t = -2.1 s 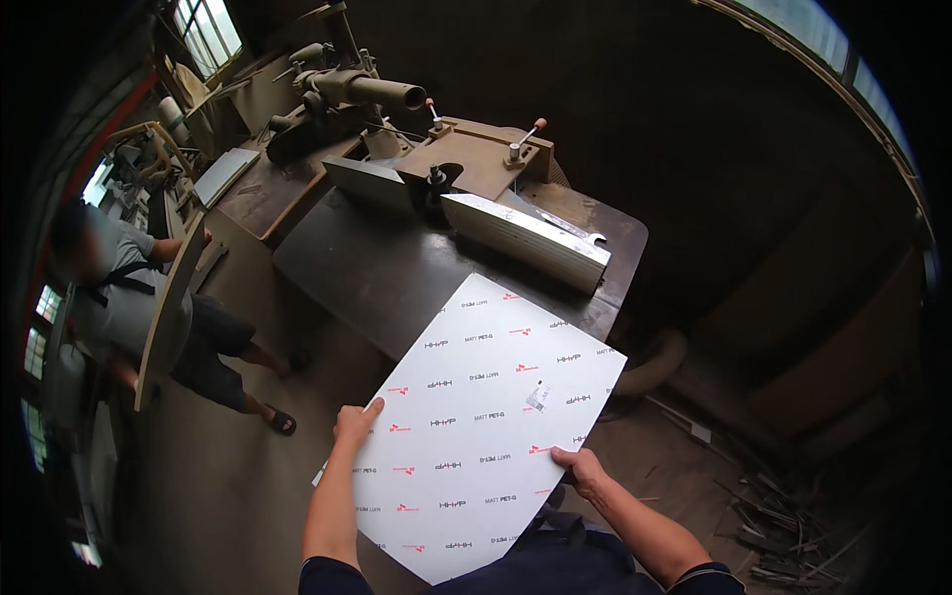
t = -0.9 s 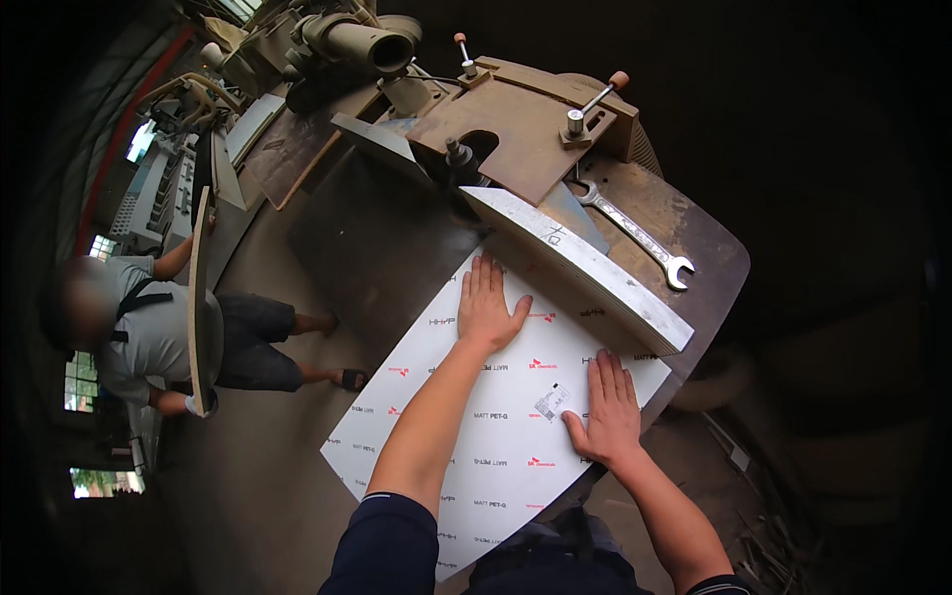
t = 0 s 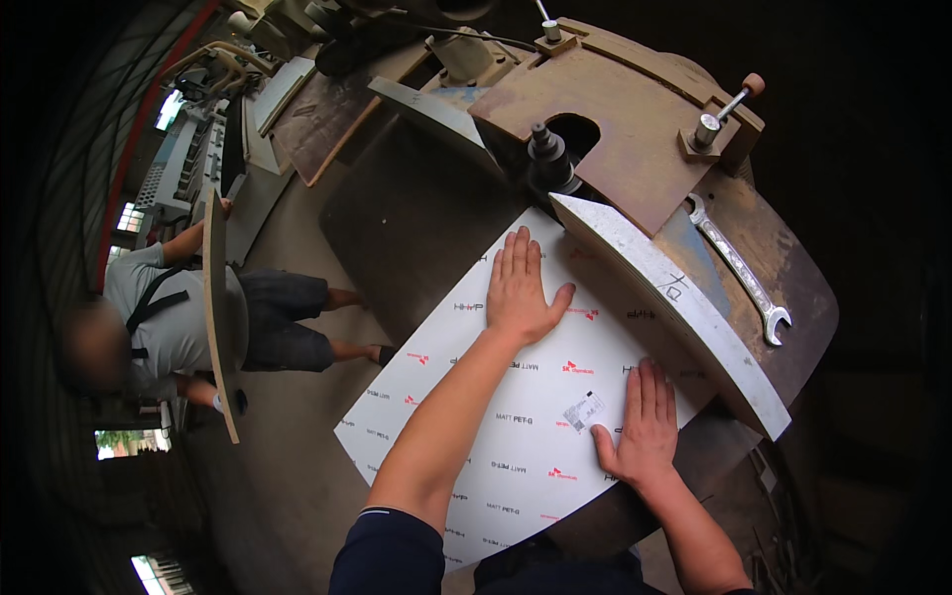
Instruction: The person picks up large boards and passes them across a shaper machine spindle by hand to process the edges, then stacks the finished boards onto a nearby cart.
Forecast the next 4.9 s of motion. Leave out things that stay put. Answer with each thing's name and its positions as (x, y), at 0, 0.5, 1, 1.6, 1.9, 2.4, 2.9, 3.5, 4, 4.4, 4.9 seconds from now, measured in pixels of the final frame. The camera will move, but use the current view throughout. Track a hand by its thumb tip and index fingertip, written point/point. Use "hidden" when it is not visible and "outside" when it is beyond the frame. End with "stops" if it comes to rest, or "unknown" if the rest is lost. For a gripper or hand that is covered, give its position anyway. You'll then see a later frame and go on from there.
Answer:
white film-covered board: (518, 387) (503, 369) (492, 346) (479, 319) (475, 309) (473, 295) (474, 282) (473, 273) (462, 261) (439, 261) (408, 274)
left hand: (565, 288)/(530, 242) (552, 274)/(518, 229) unknown
right hand: (603, 430)/(640, 374) (590, 412)/(626, 359) (573, 386)/(607, 333) (547, 351)/(580, 301) (539, 339)/(570, 291) (526, 318)/(556, 273) (517, 301)/(546, 261) (509, 286)/(538, 249) (503, 265)/(527, 232) (496, 272)/(508, 246) (438, 400)/(449, 388)

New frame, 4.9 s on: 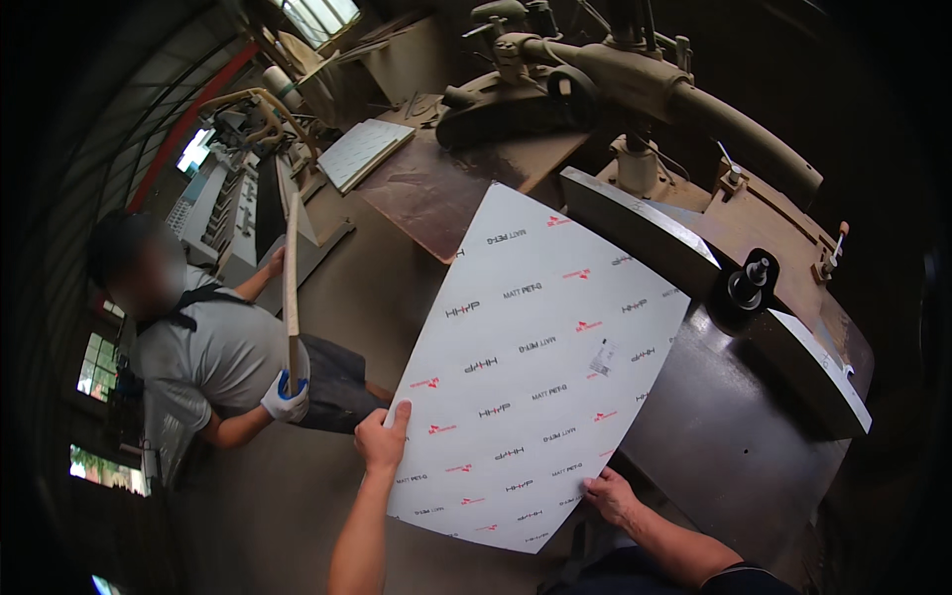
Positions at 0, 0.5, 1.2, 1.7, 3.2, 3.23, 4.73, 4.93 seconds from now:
white film-covered board: (528, 357) (454, 594) outside outside hidden hidden outside outside
left hand: (407, 407)/(392, 429) outside outside outside unknown
right hand: (580, 488)/(579, 474) (532, 534)/(527, 522) (416, 577)/(403, 570) outside unknown

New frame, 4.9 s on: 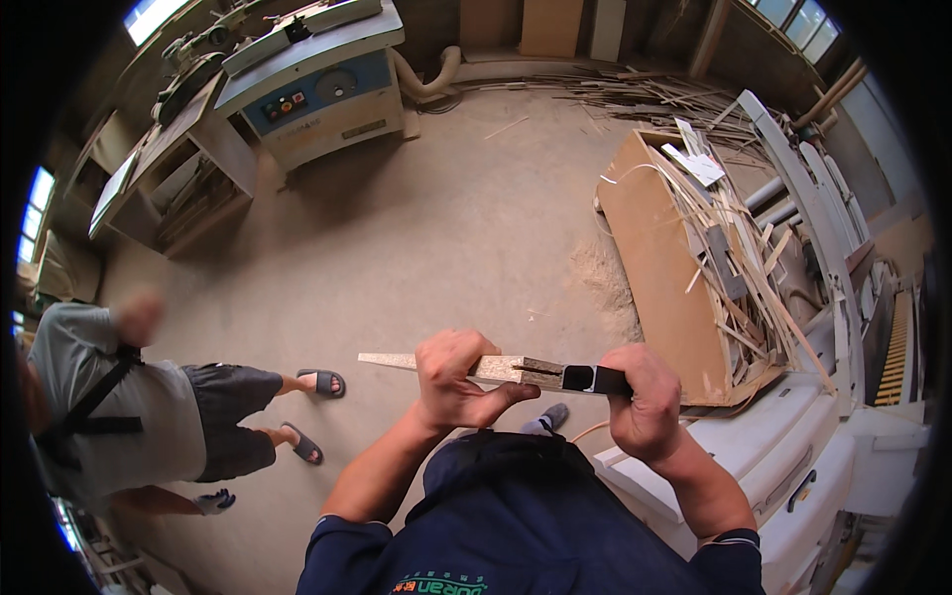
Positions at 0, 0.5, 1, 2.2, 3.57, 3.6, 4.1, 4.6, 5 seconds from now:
white film-covered board: (503, 369) (477, 354) (476, 329) (488, 360) (542, 388) (544, 390) (554, 401) (552, 408) (542, 412)
black metal edge profile: (602, 381) (572, 353) (424, 275) (400, 343) (475, 372) (477, 372) (500, 392) (494, 401) (481, 402)
left hand: (534, 387)/(496, 367) (484, 365)/(449, 357) (304, 306)/(314, 298) (452, 363)/(424, 332) (518, 411)/(495, 352) (519, 411)/(496, 351) (544, 430)/(528, 371) (537, 431)/(531, 384) (514, 435)/(510, 386)
right hand: (616, 381)/(608, 370) (626, 358)/(623, 347) (607, 352)/(619, 310) (586, 371)/(608, 356) (545, 403)/(569, 390) (545, 404)/(569, 391) (546, 417)/(572, 406) (545, 424)/(572, 413) (541, 427)/(570, 419)

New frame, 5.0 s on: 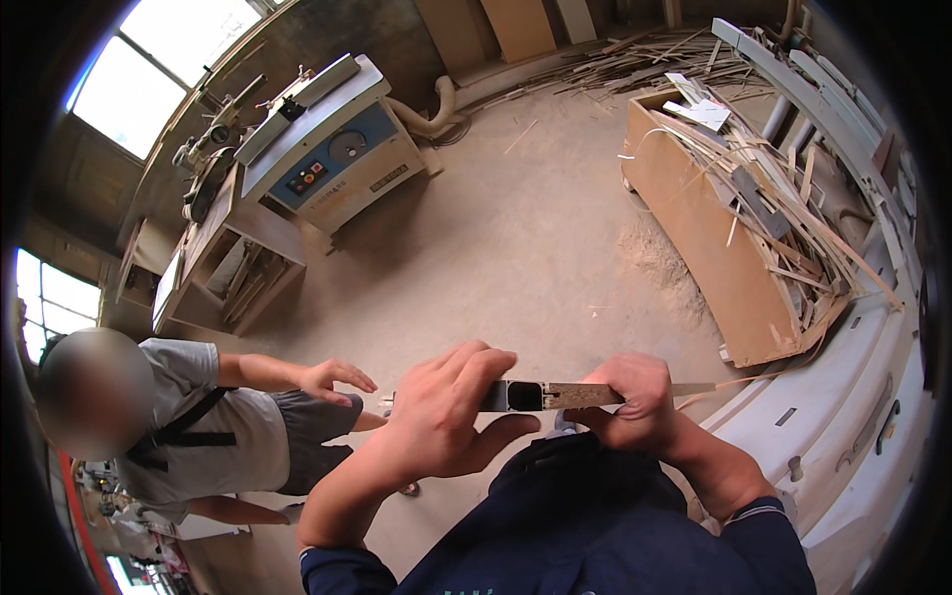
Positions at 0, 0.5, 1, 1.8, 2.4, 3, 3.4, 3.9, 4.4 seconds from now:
white film-covered board: (565, 396) (566, 402) (511, 395) (550, 396) (523, 386) (388, 399) (293, 384) (217, 336) (166, 317)
black metal edge profile: (501, 396) (493, 407) (442, 404) (476, 407) (445, 424) (371, 461) (304, 470) (256, 492) (233, 371)
left hand: (529, 420)/(506, 372) (526, 413)/(489, 379) (472, 409)/(441, 384) (497, 415)/(469, 390) (453, 437)/(433, 431) (382, 457)/(365, 459) (309, 470)/(298, 474) (258, 490)/(262, 490) (230, 367)/(230, 361)
right hand: (568, 410)/(595, 397) (561, 406)/(586, 399) (562, 403)/(579, 393) (558, 405)/(573, 392) (563, 339)/(559, 325) (401, 361)/(399, 343) (295, 322)/(290, 307) (208, 283)/(208, 280) (145, 271)/(146, 270)

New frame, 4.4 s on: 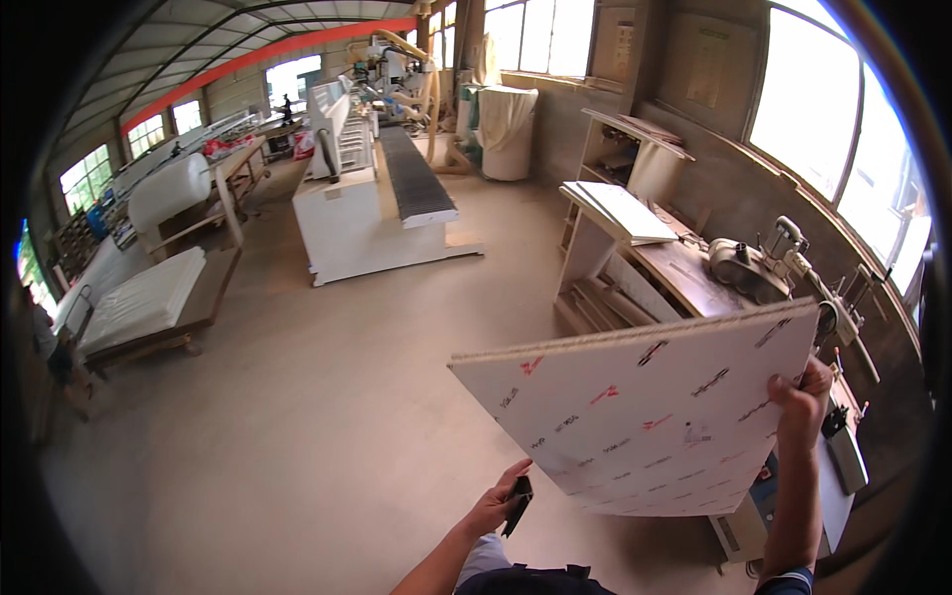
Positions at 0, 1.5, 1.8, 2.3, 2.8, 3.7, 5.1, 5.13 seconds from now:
white film-covered board: (654, 416) (465, 229) (453, 215) (449, 198) (446, 195) (428, 242) stops
black metal edge profile: (516, 504) (416, 250) (403, 234) (401, 219) (394, 211) (383, 255) (414, 259) (415, 255)
left hand: (523, 496)/(534, 494) (416, 256)/(421, 263) (403, 238)/(408, 242) (399, 222)/(403, 227) (393, 218)/(396, 222) (386, 260)/(389, 268) (411, 261)/(406, 258) (414, 257)/(409, 254)
right hand: (779, 381)/(774, 370) (515, 233)/(514, 241) (507, 236)/(506, 244) (508, 246)/(508, 254) (501, 243)/(502, 254) (488, 269)/(488, 280) (541, 367)/(542, 380) (548, 373)/(550, 384)

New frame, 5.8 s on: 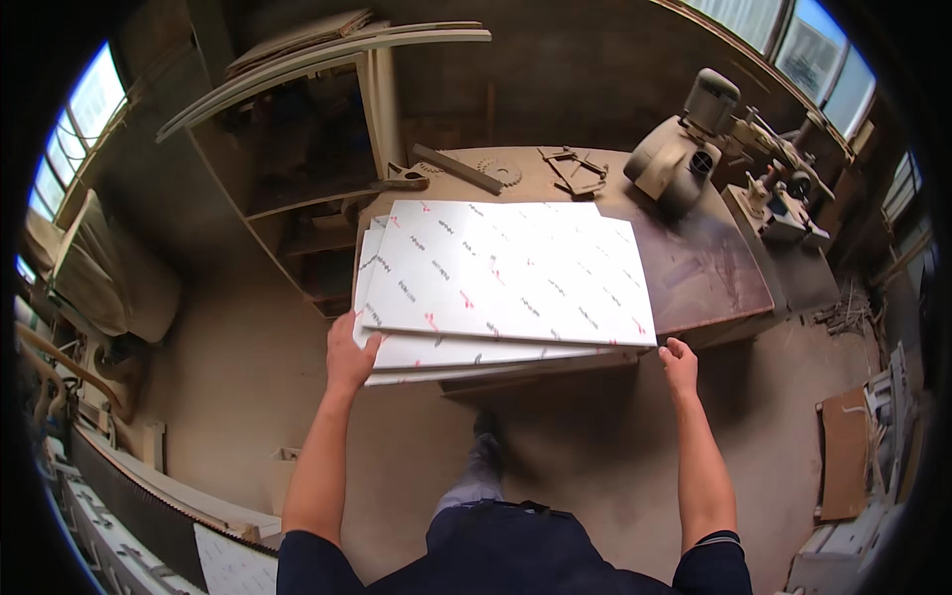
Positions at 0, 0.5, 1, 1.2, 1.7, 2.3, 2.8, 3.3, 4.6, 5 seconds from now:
black metal edge profile: (311, 574) (339, 534) stops
white film-covered board: (509, 275) (516, 271) (519, 221) (544, 218) (633, 324) (797, 372) (809, 389) (805, 417) (794, 328) (766, 330)
left hand: (374, 338)/(352, 316) (410, 310)/(381, 305) (234, 442)/(220, 322) outside/(373, 505) (741, 480)/(680, 461) (829, 478)/(802, 470) (818, 478)/(801, 480) (814, 486)/(793, 487) (770, 442)/(758, 447) (748, 386)/(746, 399)
right hand: (662, 349)/(668, 341) (651, 307)/(646, 312) (662, 269)/(641, 269) (662, 269)/(640, 267) (689, 293)/(661, 281) (758, 326)/(744, 323) (794, 343)/(781, 338) (802, 365)/(790, 366) (802, 339)/(793, 334) (776, 329)/(768, 327)

